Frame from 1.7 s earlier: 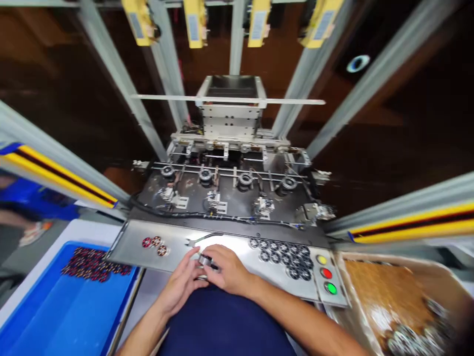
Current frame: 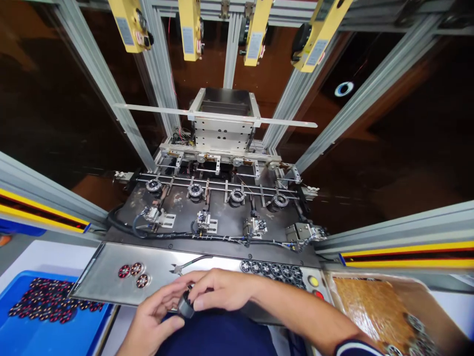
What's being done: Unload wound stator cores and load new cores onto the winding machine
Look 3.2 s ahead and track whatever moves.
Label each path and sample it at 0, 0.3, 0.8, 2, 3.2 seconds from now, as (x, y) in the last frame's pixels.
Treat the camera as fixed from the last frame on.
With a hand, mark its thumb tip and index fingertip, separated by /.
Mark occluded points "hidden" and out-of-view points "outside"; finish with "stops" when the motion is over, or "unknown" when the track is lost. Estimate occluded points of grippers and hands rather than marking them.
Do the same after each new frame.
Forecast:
black and silver stator core: (187, 305) (238, 193) stops
black and silver stator core: hidden hidden hidden (305, 300) (268, 309)
left hand: (181, 313)/(181, 285) (173, 280)/(167, 267) (176, 276)/(171, 268) (236, 205)/(244, 192) (212, 305)/(206, 289)
right hand: (197, 309)/(189, 311) (238, 196)/(237, 201) (240, 193)/(240, 197) (308, 302)/(300, 291) (259, 310)/(261, 305)

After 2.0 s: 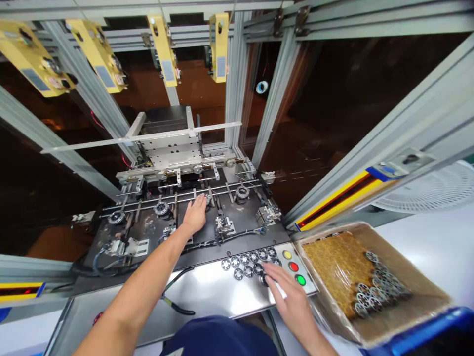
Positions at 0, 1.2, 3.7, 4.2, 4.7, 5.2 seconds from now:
black and silver stator core: (267, 279) (247, 301) (243, 192) (243, 193) stops
left hand: (202, 212)/(207, 198) (185, 319)/(185, 305) (173, 308)/(175, 305) stops
right hand: (269, 280)/(262, 272) (241, 306)/(240, 300) (247, 191)/(246, 194) (246, 192)/(245, 194) (248, 194)/(245, 195) (260, 205)/(241, 194)

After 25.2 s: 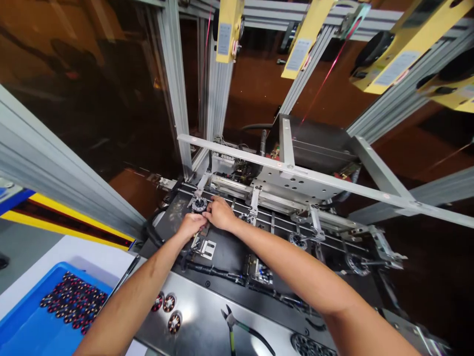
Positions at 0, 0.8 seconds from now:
right hand: (205, 214)/(208, 213) (223, 221)/(219, 216)

